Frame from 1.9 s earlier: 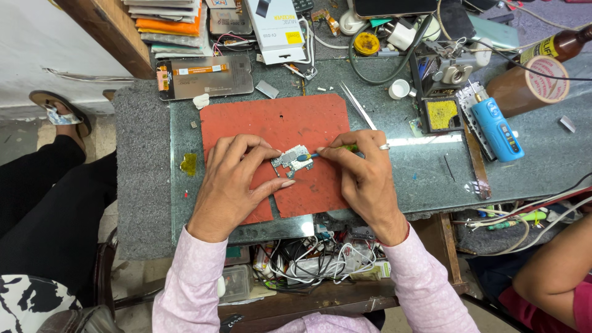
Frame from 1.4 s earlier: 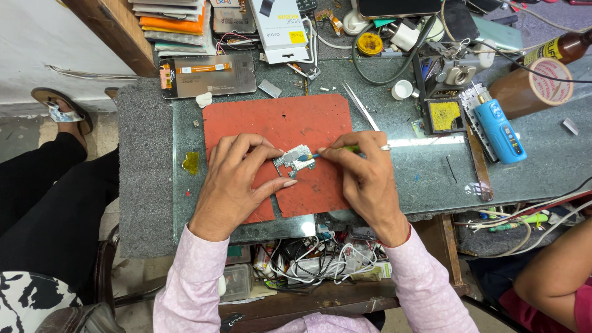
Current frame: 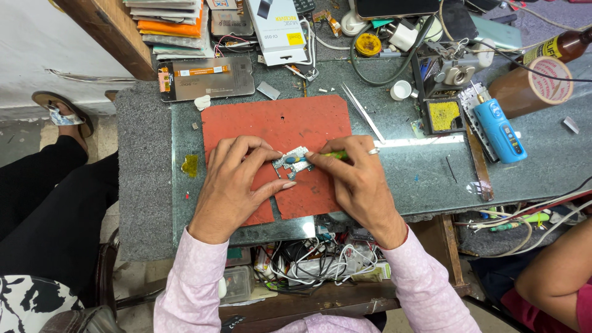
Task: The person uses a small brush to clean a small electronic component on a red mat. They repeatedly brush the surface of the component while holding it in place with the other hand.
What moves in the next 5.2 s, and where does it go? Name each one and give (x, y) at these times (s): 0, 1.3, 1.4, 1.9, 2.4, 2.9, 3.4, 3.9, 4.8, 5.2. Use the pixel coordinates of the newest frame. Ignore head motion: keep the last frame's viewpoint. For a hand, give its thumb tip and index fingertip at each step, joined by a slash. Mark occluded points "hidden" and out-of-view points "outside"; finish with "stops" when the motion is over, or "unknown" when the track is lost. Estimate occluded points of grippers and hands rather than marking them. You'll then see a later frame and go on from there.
small blue and green brush: (317, 157) (330, 144) (328, 146) (319, 151) (330, 152) stops
right hand: (335, 169)/(311, 155) (350, 153)/(329, 143) (347, 154)/(326, 145) (342, 163)/(316, 153) (349, 161)/(326, 152) (349, 162)/(328, 155) (345, 167)/(322, 159) (348, 164)/(324, 156) (348, 164)/(325, 156) (345, 160)/(324, 153)

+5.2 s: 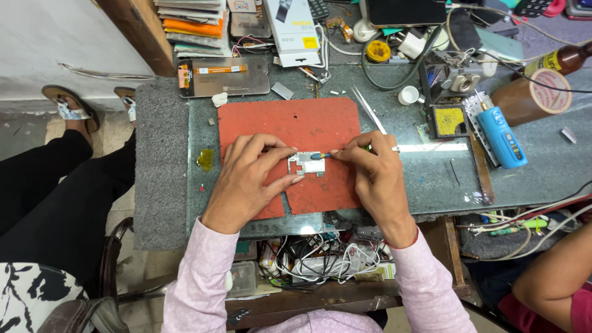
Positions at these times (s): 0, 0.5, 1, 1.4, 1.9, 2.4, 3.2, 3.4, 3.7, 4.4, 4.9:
small blue and green brush: (340, 153) (327, 158) (332, 155) (343, 152) (354, 147) (349, 150) (339, 157) (335, 159) (334, 156) (330, 171) (335, 168)
small phone circuit board: (307, 163) (305, 162) (309, 161) (307, 163) (305, 159) (311, 168) (309, 152) stops
left hand: (298, 181)/(292, 153) (296, 181)/(291, 151) (298, 181)/(293, 151) (299, 185)/(292, 151) (295, 179)/(292, 143) (307, 143)/(313, 127) (306, 172)/(312, 133) stops
right hand: (356, 160)/(336, 152) (344, 169)/(325, 161) (352, 167)/(331, 159) (354, 154)/(338, 140) (364, 149)/(351, 139) (358, 153)/(346, 143) (344, 162)/(334, 147) (335, 165)/(329, 148) (334, 164)/(325, 140) (327, 177)/(317, 154) (333, 172)/(325, 151)

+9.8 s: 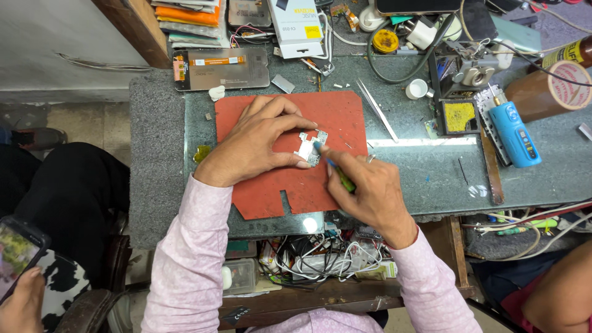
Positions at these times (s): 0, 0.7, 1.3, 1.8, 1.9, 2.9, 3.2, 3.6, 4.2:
small blue and green brush: (334, 166) (330, 182) (332, 178) (334, 174) (335, 174) (338, 173) (338, 173) (334, 179) (336, 165)
left hand: (305, 171)/(313, 129) (303, 170)/(313, 128) (304, 170)/(314, 127) (306, 148)/(314, 127) stops
right hand: (331, 168)/(324, 149) (326, 186)/(319, 169) (328, 180)/(321, 164) (331, 179)/(325, 164) (331, 177)/(324, 161) (330, 174)/(323, 159) (330, 174)/(323, 159) (327, 182)/(318, 165) (335, 168)/(327, 153)

